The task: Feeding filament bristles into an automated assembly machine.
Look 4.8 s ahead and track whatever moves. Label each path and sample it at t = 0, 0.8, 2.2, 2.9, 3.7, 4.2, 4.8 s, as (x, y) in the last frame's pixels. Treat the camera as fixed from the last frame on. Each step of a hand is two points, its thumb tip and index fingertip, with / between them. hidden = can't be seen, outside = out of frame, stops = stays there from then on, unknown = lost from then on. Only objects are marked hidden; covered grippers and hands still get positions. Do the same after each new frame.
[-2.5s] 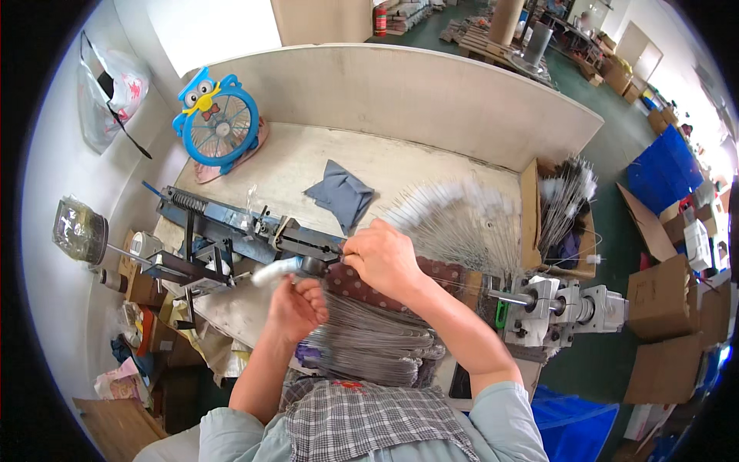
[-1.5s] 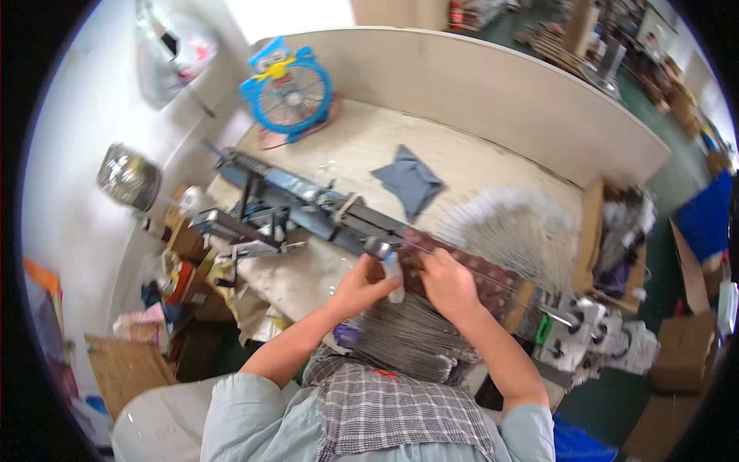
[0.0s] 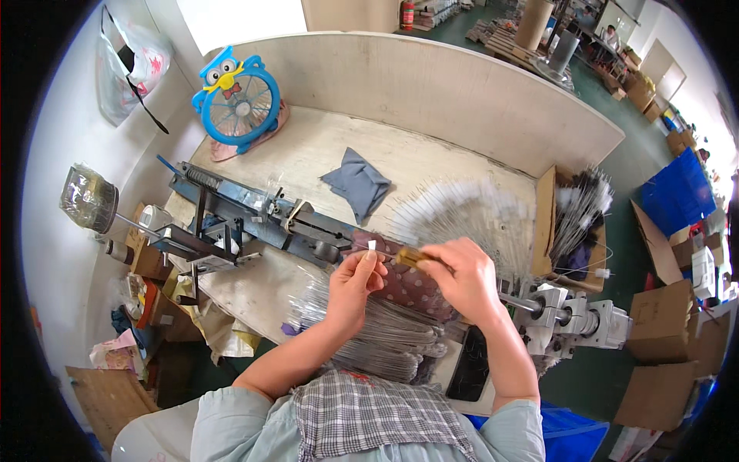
white-wrapped clamp lever: hidden hidden hidden hidden (358, 273) (358, 273) (366, 290)
small yellow bristle tool: (412, 258) (389, 256) (390, 248) (390, 247) (379, 265) stops
tuft of white bristles: (372, 246) (360, 247) (364, 250) (368, 248) (386, 253) stops
left hand: (374, 256)/(383, 260) (350, 247)/(376, 249) (375, 256)/(376, 255) (365, 251)/(376, 249) (329, 273)/(346, 268) (175, 280)/(185, 281) (371, 281)/(377, 284)
right hand: (425, 266)/(426, 252) (374, 261)/(383, 240) (391, 268)/(392, 251) (389, 264)/(393, 250) (424, 298)/(425, 289) (434, 328)/(437, 326) (454, 336)/(448, 324)

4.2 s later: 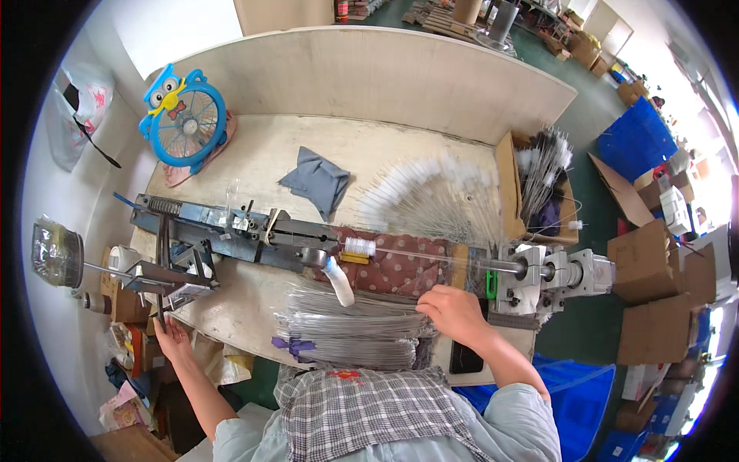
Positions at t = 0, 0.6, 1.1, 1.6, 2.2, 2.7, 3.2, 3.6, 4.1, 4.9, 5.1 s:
white-wrapped clamp lever: (338, 281) (347, 285) (312, 280) (312, 280) (312, 280) (257, 264) (335, 277) (319, 271) (323, 280) stops
small yellow bristle tool: (354, 259) (354, 259) (354, 259) (354, 259) (354, 259) (354, 259) (354, 259) (355, 261) (357, 264) (375, 274) (379, 273)
metal brush wire: (406, 254) (406, 254) (406, 254) (430, 245) (405, 214) hidden hidden hidden hidden hidden hidden
metal brush wire: hidden hidden (490, 202) (435, 203) (406, 226) (412, 250) (409, 253) (394, 252) stops
tuft of white bristles: (360, 246) (360, 246) (360, 246) (372, 227) (357, 192) hidden hidden hidden hidden hidden hidden
left hand: (154, 318)/(164, 317) (348, 274)/(355, 276) (328, 291)/(354, 306) (420, 249)/(416, 248) (427, 247)/(429, 238) (268, 266)/(295, 274) (342, 275)/(330, 289) (346, 279)/(340, 281) (198, 329)/(194, 329) (236, 274)/(247, 277) (240, 276)/(247, 279)
right hand: (420, 308)/(422, 305) (442, 312)/(433, 302) (528, 260)/(525, 250) (476, 240)/(475, 233) (459, 258)/(459, 254) (331, 245)/(333, 239) (342, 243)/(344, 239) (364, 268)/(355, 257) (362, 270)/(364, 261) (380, 278)/(382, 266) (396, 276)/(389, 262)

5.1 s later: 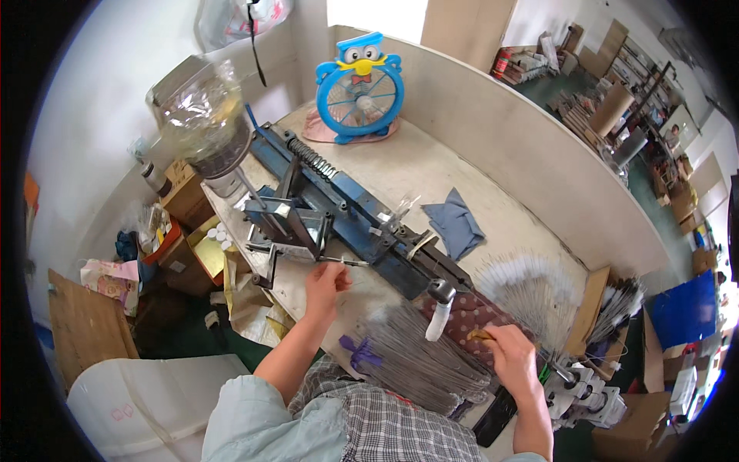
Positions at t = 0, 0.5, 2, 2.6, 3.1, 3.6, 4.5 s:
small yellow bristle tool: (479, 335) (504, 326) (481, 300) (475, 301) stops
tuft of white bristles: (344, 267) (507, 321) (495, 298) (489, 300) (492, 305) stops
left hand: (342, 267)/(345, 273) (484, 320)/(486, 327) (460, 300)/(465, 299) (463, 302)/(468, 298) (468, 306)/(470, 301) (459, 301)/(462, 300) (463, 298)/(470, 297)
right hand: (488, 343)/(490, 330) (513, 333)/(515, 322) (477, 311)/(485, 298) (480, 317)/(485, 303) (483, 318)/(489, 305) (477, 317)/(486, 302) (488, 320)/(496, 309)

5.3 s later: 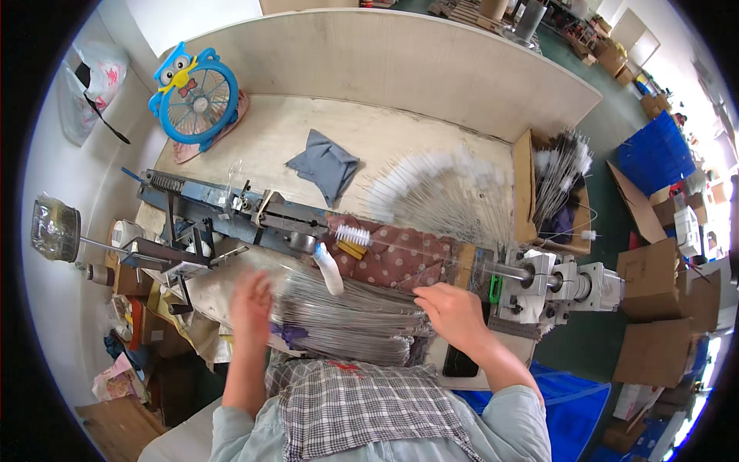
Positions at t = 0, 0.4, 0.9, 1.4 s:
white-wrapped clamp lever: (329, 269) (329, 269) (329, 269) (260, 257)
left hand: (244, 279)/(251, 270) (158, 296)/(168, 296) (303, 271)/(307, 263) (275, 263)/(306, 285)
right hand: (421, 302)/(418, 294) (428, 308)/(431, 307) (430, 308)/(430, 302) (453, 310)/(446, 300)

